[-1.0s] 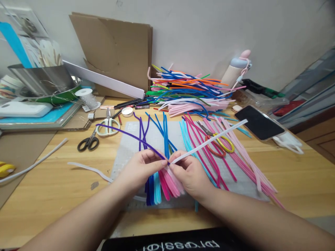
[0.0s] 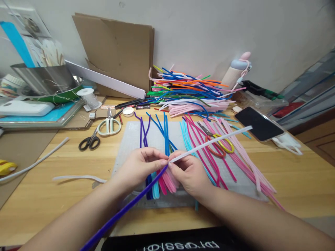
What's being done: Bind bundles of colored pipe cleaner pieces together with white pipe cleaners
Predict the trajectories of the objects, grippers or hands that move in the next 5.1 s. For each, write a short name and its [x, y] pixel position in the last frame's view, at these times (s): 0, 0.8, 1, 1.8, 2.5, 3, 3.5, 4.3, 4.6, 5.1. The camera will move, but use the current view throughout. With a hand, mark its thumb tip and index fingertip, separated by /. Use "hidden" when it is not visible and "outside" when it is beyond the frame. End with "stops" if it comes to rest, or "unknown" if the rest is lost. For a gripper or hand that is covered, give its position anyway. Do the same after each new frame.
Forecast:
multicolored pipe cleaner bundle on a white stem: [163, 181] [160, 184] [160, 185] [153, 171] [153, 173] [148, 163] [151, 166] [160, 173] [164, 169] [165, 170]
long purple pipe cleaner: [131, 205] [157, 211] [159, 213] [157, 207] [163, 209] [180, 205] [183, 199] [182, 202] stops
left hand: [170, 165]/[166, 160] [169, 170]/[168, 167] [169, 171]/[167, 170] [159, 154]/[158, 158] [163, 156]/[160, 158] [154, 144]/[150, 147] [157, 146]/[154, 149] [165, 163]/[164, 164] [166, 163]/[165, 166] [168, 165]/[166, 169]
right hand: [166, 163]/[169, 163] [164, 167]/[170, 167] [164, 169]/[170, 168] [160, 172]/[166, 174] [164, 171]/[170, 176] [164, 165]/[168, 168] [163, 167]/[165, 173] [170, 163]/[167, 165] [172, 165]/[171, 166] [173, 166]/[175, 169]

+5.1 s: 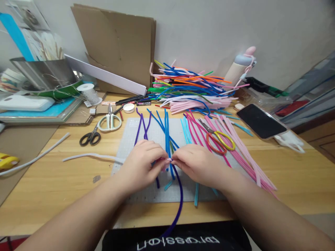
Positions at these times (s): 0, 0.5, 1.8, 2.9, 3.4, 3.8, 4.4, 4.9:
multicolored pipe cleaner bundle on a white stem: [165, 166] [166, 166] [157, 157] [151, 161] [158, 168] [161, 167] [164, 167] [168, 154]
long purple pipe cleaner: [182, 197] [185, 199] [167, 195] [194, 190] [206, 201] [207, 198] [214, 200] [210, 194]
left hand: [168, 161]/[166, 165] [171, 161]/[168, 164] [160, 145]/[160, 142] [157, 143]/[153, 145] [162, 155]/[163, 160] [164, 155]/[164, 160] [165, 167]/[166, 167] [156, 146]/[157, 139]
right hand: [173, 161]/[175, 165] [173, 162]/[181, 169] [161, 165]/[173, 175] [169, 162]/[179, 170] [172, 163]/[170, 157] [168, 157]/[167, 158] [168, 172]/[175, 172] [177, 150]/[184, 162]

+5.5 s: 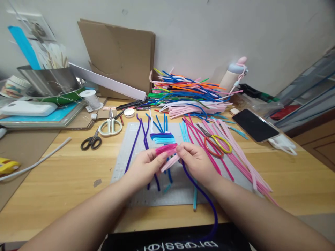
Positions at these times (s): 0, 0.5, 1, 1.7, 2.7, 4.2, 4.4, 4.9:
multicolored pipe cleaner bundle on a white stem: [165, 148] [164, 150] [165, 149] [162, 152] [159, 150] [160, 166] [161, 167] [148, 155]
long purple pipe cleaner: [205, 195] [205, 193] [207, 194] [205, 194] [205, 192] [203, 204] [203, 205] [194, 192]
left hand: [172, 153]/[173, 163] [176, 165]/[167, 173] [175, 161]/[171, 174] [162, 143]/[167, 144] [162, 147]/[162, 142] [164, 157]/[165, 159] [165, 157]/[165, 159] [150, 141]/[148, 143]
right hand: [176, 147]/[178, 160] [174, 148]/[181, 160] [177, 146]/[182, 160] [172, 156]/[180, 166] [173, 152]/[178, 161] [169, 164]/[168, 165] [168, 163]/[167, 164] [167, 161]/[172, 163]

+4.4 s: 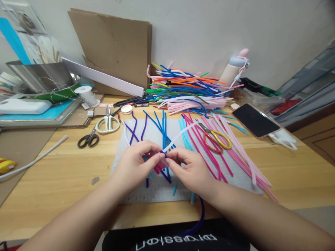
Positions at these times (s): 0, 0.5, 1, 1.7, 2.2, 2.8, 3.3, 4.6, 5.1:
multicolored pipe cleaner bundle on a white stem: [159, 165] [145, 152] [146, 159] [150, 163] [152, 164] [153, 165] [148, 162] [147, 158] [147, 158]
long purple pipe cleaner: [202, 202] [192, 189] [187, 184] [196, 197] [195, 195] [199, 196] [189, 188] [184, 190] [189, 189]
short olive green pipe cleaner piece: hidden hidden [171, 151] [162, 160] [163, 156] [163, 157] [162, 155] [158, 151] [159, 150]
left hand: [163, 155]/[163, 156] [147, 138]/[145, 141] [151, 146]/[149, 149] [156, 149]/[156, 149] [158, 151]/[158, 152] [159, 152]/[159, 152] [155, 146]/[153, 149] [153, 142]/[151, 144] [153, 142]/[151, 145]
right hand: [166, 160]/[165, 162] [165, 158]/[170, 160] [172, 148]/[174, 150] [171, 168]/[175, 171] [169, 165]/[173, 167] [170, 165]/[173, 167] [169, 155]/[166, 162] [162, 164]/[166, 163] [166, 157]/[170, 161]

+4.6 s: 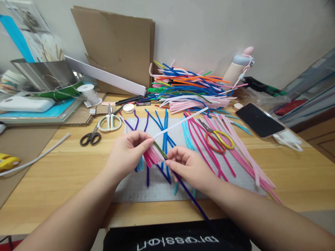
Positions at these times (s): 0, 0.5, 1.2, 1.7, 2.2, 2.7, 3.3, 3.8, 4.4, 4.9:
multicolored pipe cleaner bundle on a white stem: [149, 156] [149, 156] [151, 157] [151, 156] [154, 158] [153, 157] [159, 159] [155, 156] [150, 156] [150, 155]
long purple pipe cleaner: [186, 190] [191, 189] [195, 191] [195, 190] [202, 193] [198, 194] [203, 196] [194, 190] [188, 192] [203, 187]
left hand: [155, 140]/[152, 143] [155, 140]/[153, 143] [157, 142]/[154, 145] [157, 141]/[154, 144] [159, 143]/[155, 147] [155, 142]/[155, 146] [161, 149]/[161, 152] [156, 145]/[156, 149] [156, 140]/[152, 143] [155, 139]/[152, 142]
right hand: [164, 162]/[168, 161] [168, 156]/[172, 159] [168, 160]/[170, 160] [167, 158]/[170, 157] [169, 157]/[172, 158] [168, 157]/[169, 158] [170, 158]/[173, 158] [168, 157]/[171, 158] [169, 159]/[165, 156] [167, 160]/[162, 154]

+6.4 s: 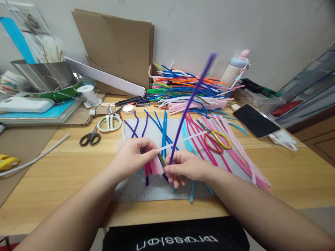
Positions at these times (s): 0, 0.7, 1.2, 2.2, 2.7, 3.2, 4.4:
multicolored pipe cleaner bundle on a white stem: [152, 166] [151, 152] [151, 155] [158, 158] [158, 158] stops
long purple pipe cleaner: [189, 103] [197, 180] [183, 187] [176, 199] [173, 200] [174, 198] [150, 125]
left hand: [160, 150]/[157, 156] [152, 141]/[151, 142] [154, 141]/[153, 144] [160, 150]/[160, 152] [159, 149]/[159, 151] [160, 151]/[160, 153] [160, 147]/[159, 151]
right hand: [161, 170]/[168, 172] [168, 152]/[173, 157] [171, 154]/[161, 146] [167, 162]/[161, 159] [165, 164]/[162, 162] [166, 168]/[162, 165] [163, 161]/[170, 165]

